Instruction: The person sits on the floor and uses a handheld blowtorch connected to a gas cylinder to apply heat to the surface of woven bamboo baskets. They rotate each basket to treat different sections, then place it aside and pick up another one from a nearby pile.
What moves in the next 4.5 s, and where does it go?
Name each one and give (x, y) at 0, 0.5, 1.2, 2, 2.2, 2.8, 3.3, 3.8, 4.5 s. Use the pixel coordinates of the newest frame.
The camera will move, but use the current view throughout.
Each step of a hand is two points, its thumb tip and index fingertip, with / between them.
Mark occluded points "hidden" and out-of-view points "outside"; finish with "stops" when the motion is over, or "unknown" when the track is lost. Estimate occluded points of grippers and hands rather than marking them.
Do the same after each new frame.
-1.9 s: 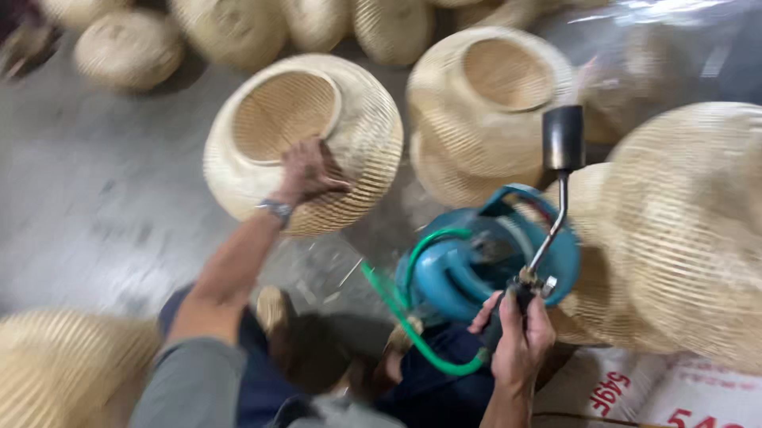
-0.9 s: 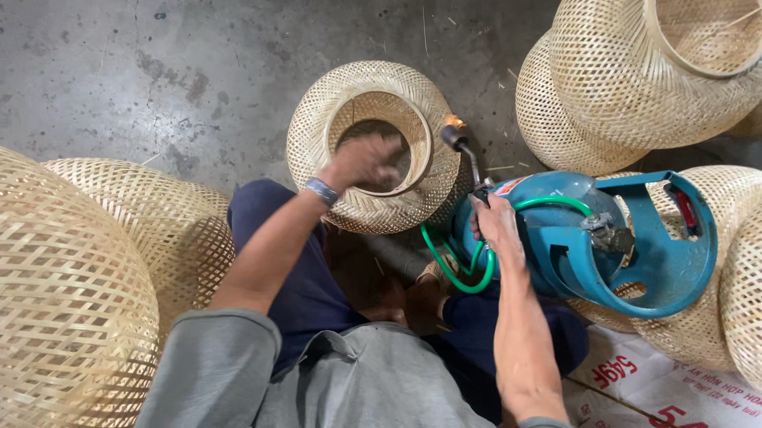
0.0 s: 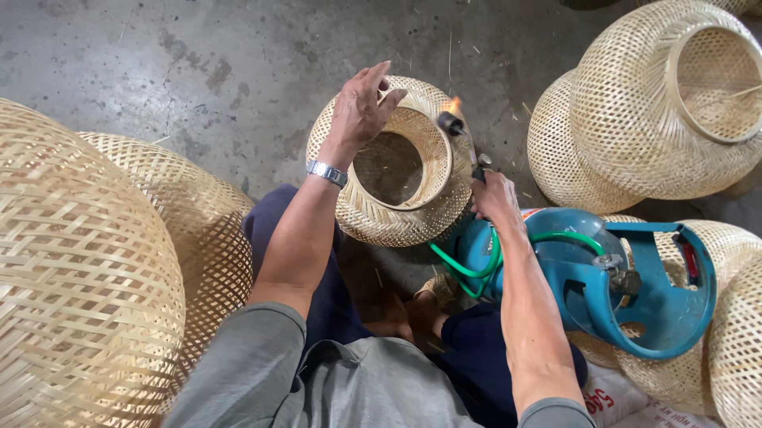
gas blowtorch with green hose: (469, 152) (419, 129) (418, 117) (383, 174) (385, 179) (387, 185) (388, 205) (423, 245) (459, 244)
left hand: (403, 94)/(386, 61) (397, 86)/(379, 54) (386, 85)/(365, 54) (380, 88)/(363, 58) (375, 98)/(359, 71) (337, 168)/(323, 144) (323, 143)/(307, 117) (317, 135)/(305, 112) (326, 139)/(319, 118)
right hand: (473, 179)/(475, 188) (426, 153)/(436, 164) (424, 140)/(435, 150) (391, 193)/(405, 190) (392, 199)/(406, 195) (395, 211)/(406, 209) (401, 232)/(412, 227) (432, 270)/(444, 268) (468, 269)/(473, 267)

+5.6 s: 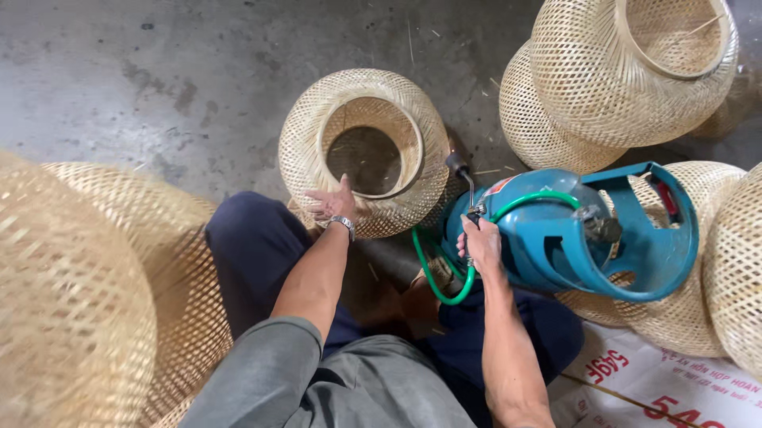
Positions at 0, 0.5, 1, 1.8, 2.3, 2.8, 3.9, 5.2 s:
round woven bamboo basket: (364, 152) (370, 152) (366, 152) (349, 138) (346, 144) (347, 136) (356, 101) (360, 173)
gas blowtorch with green hose: (470, 196) (467, 177) (463, 177) (431, 116) (429, 120) (463, 162) (518, 209) (494, 251)
left hand: (346, 174)/(302, 193) (345, 182)/(306, 166) (396, 217)/(395, 180) (372, 196)/(371, 174) (332, 124)/(335, 134) (316, 103)/(332, 103) (323, 73)/(348, 88) (333, 97)/(360, 105)
right hand: (463, 216)/(462, 228) (464, 204)/(462, 216) (462, 204)/(460, 214) (427, 144)/(430, 155) (423, 158)/(421, 162) (457, 195)/(454, 199) (514, 268)/(507, 257) (504, 300)/(506, 278)

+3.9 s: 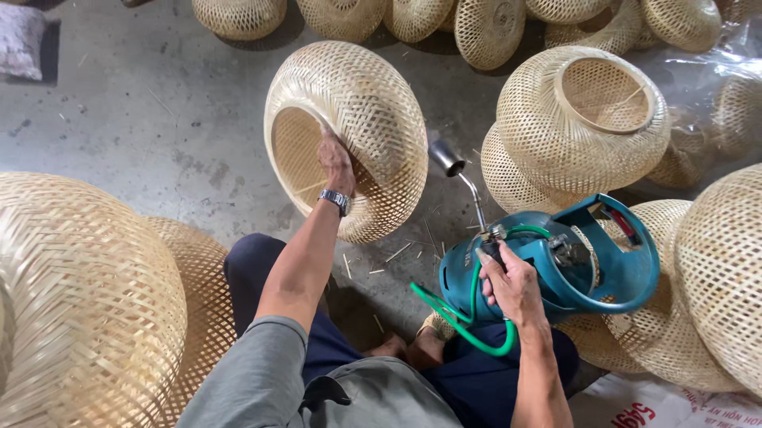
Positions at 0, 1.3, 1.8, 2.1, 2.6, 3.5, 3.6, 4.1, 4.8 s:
round woven bamboo basket: (346, 140) (355, 201) (382, 182) (378, 195) (409, 202) (391, 177) (393, 178) (413, 190) (400, 191)
gas blowtorch with green hose: (477, 209) (463, 245) (483, 233) (483, 236) (531, 238) (551, 234) (547, 233) (578, 207) (569, 218)
left hand: (323, 128)/(343, 139) (333, 148)/(355, 156) (352, 151)/(379, 167) (372, 155)/(378, 170) (367, 174)/(382, 183) (349, 178)/(355, 198) (347, 179)/(353, 198) (364, 171)/(368, 179) (354, 190)/(363, 194)
right hand: (480, 257)/(476, 252) (475, 284)/(478, 270) (487, 274)/(496, 260) (488, 275)/(494, 260) (537, 288)/(532, 283) (568, 282)/(561, 278) (573, 290)/(563, 284) (598, 269)/(587, 273) (602, 263)/(590, 268)

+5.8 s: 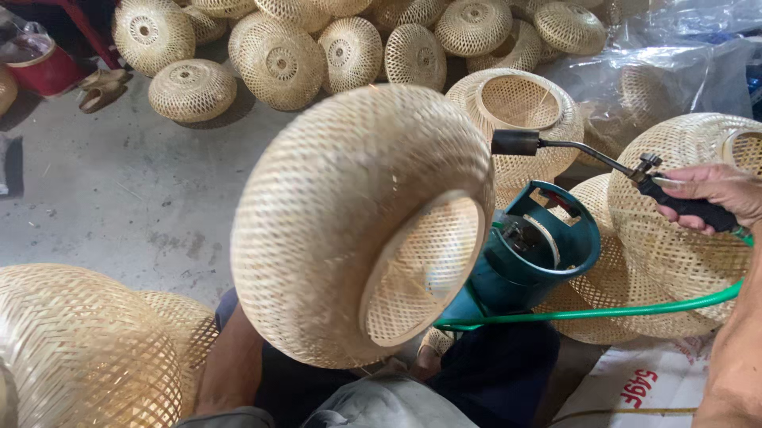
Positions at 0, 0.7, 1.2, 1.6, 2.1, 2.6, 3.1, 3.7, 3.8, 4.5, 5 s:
round woven bamboo basket: (363, 225) (322, 138) (322, 137) (324, 150) (320, 157) (326, 142) (314, 126) (314, 115) (314, 116) (324, 152) (311, 157)
gas blowtorch with green hose: (613, 164) (579, 175) (527, 205) (473, 223) (474, 229) (484, 202) (482, 210) (483, 206) (491, 193) (532, 156) (546, 167)
left hand: (294, 212)/(317, 212) (304, 209)/(318, 197) (284, 188)/(291, 173) (272, 193)/(291, 175) (273, 186)/(289, 179) (265, 173)/(287, 157) (250, 160)/(276, 149) (238, 137)/(269, 132) (241, 139)/(268, 134) (239, 161)/(270, 152) (244, 174)/(272, 161)
right hand: (664, 187)/(651, 196) (623, 198)/(612, 202) (569, 247)/(561, 255) (515, 257)/(505, 253) (502, 268)/(498, 252) (513, 242)/(507, 243) (501, 254)/(492, 247) (508, 246)/(500, 234) (518, 237)/(509, 223) (556, 191)/(549, 204) (576, 206)/(564, 209)

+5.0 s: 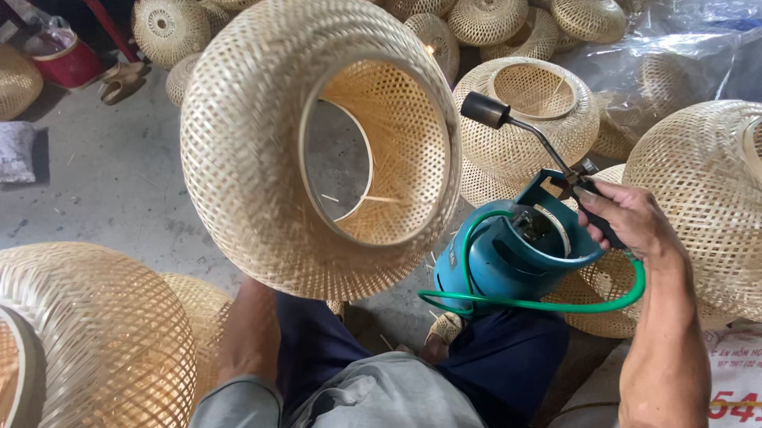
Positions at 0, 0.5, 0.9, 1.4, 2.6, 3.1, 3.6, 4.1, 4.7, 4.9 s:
round woven bamboo basket: (320, 147) (305, 121) (303, 117) (290, 116) (348, 154) (363, 149) (347, 125) (321, 105) (349, 132) (374, 160)
gas blowtorch with green hose: (556, 157) (546, 203) (517, 202) (506, 221) (576, 149) (568, 152) (516, 215) (525, 233) (558, 180) (581, 152)
left hand: (256, 164)/(282, 151) (265, 167)/(290, 154) (262, 160)/(285, 147) (244, 157)/(270, 146) (265, 150)/(292, 146) (287, 149)/(305, 153) (275, 130)/(300, 131) (252, 134)/(270, 120) (249, 134)/(272, 135) (278, 136)/(297, 146)
right hand: (586, 196)/(575, 200) (577, 241)/(565, 242) (552, 249)/(542, 251) (540, 253)/(539, 263) (617, 179)/(596, 187) (619, 186)/(591, 188) (568, 251)/(565, 263) (560, 264)/(547, 269) (593, 206)/(580, 211) (618, 179)/(603, 183)

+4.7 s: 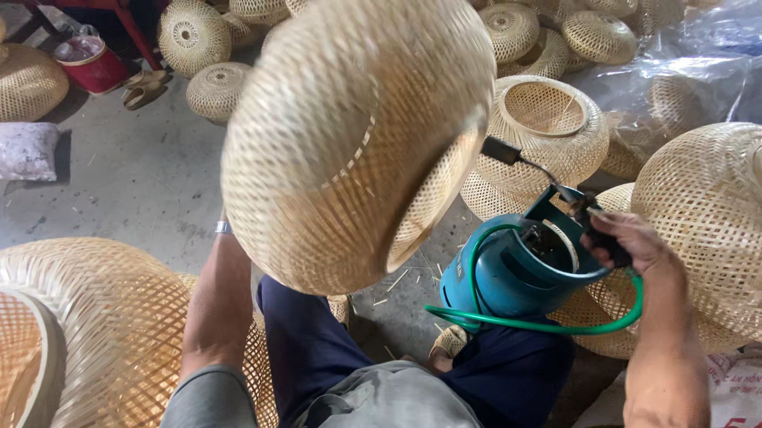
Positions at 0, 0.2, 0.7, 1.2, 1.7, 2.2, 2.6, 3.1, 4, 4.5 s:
round woven bamboo basket: (357, 140) (381, 168) (388, 171) (352, 143) (341, 131) (340, 141) (328, 126) (312, 122) (364, 182) (347, 138)
gas blowtorch with green hose: (562, 190) (584, 163) (570, 144) (517, 244) (516, 198) (537, 157) (520, 235) (507, 246) (572, 146) (504, 234)
left hand: (261, 141)/(282, 142) (288, 143)/(306, 153) (337, 144)/(348, 158) (286, 141)/(307, 132) (287, 154)/(299, 146) (261, 169)/(284, 157) (261, 173)/(280, 154) (263, 170)/(278, 159) (302, 158)/(318, 163) (298, 133)/(318, 130)
right hand: (597, 216)/(584, 221) (621, 189)/(607, 193) (613, 175)/(598, 182) (550, 283)/(541, 283) (554, 234)/(540, 231) (559, 185)/(552, 193) (556, 278)/(543, 272) (534, 273)/(524, 278) (599, 178)/(589, 187) (549, 271)/(558, 291)

